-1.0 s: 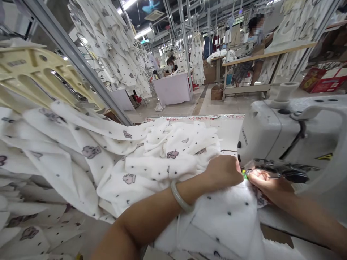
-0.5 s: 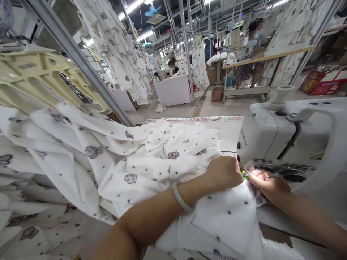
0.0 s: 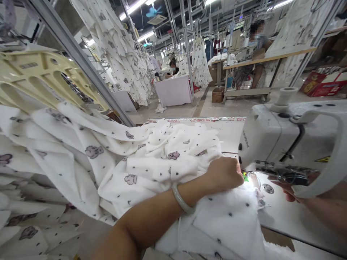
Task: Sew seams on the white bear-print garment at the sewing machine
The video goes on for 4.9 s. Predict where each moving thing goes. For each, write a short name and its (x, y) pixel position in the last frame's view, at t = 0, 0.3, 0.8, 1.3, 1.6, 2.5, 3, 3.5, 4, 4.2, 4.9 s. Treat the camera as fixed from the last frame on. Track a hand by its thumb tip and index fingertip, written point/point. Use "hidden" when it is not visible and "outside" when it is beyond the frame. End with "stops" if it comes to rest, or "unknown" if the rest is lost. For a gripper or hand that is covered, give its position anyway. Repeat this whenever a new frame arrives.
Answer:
left hand: (237, 178)/(236, 180) (235, 179)/(234, 179) (235, 179)/(236, 182) (237, 175)/(237, 178) (237, 174)/(236, 174) (238, 184)/(237, 191) (248, 214)/(251, 202) (240, 194)/(246, 185) (239, 216)/(241, 210) (241, 212)/(246, 212) (238, 211)/(248, 209)
right hand: (277, 180)/(291, 193) (275, 182)/(295, 196) (277, 181)/(282, 196) (275, 194)/(248, 186) (266, 190)/(259, 195) (266, 241)/(267, 247) (270, 215)/(255, 199) unknown

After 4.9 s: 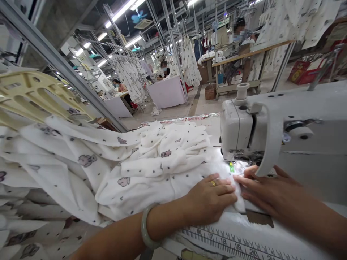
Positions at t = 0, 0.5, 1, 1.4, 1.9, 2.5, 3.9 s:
white bear-print garment: (153, 168) (154, 165) (154, 165) (155, 165) (154, 165) (154, 165) (142, 165)
left hand: (226, 201)/(236, 198) (232, 192)/(234, 186) (233, 188)/(230, 189) (232, 190)/(229, 193) (231, 193)/(233, 190) (226, 184)/(231, 179) (190, 174)/(195, 167)
right hand: (246, 191)/(236, 184) (254, 199)/(240, 198) (253, 202)/(244, 202) (250, 207)/(242, 207) (249, 202)/(234, 191) unknown

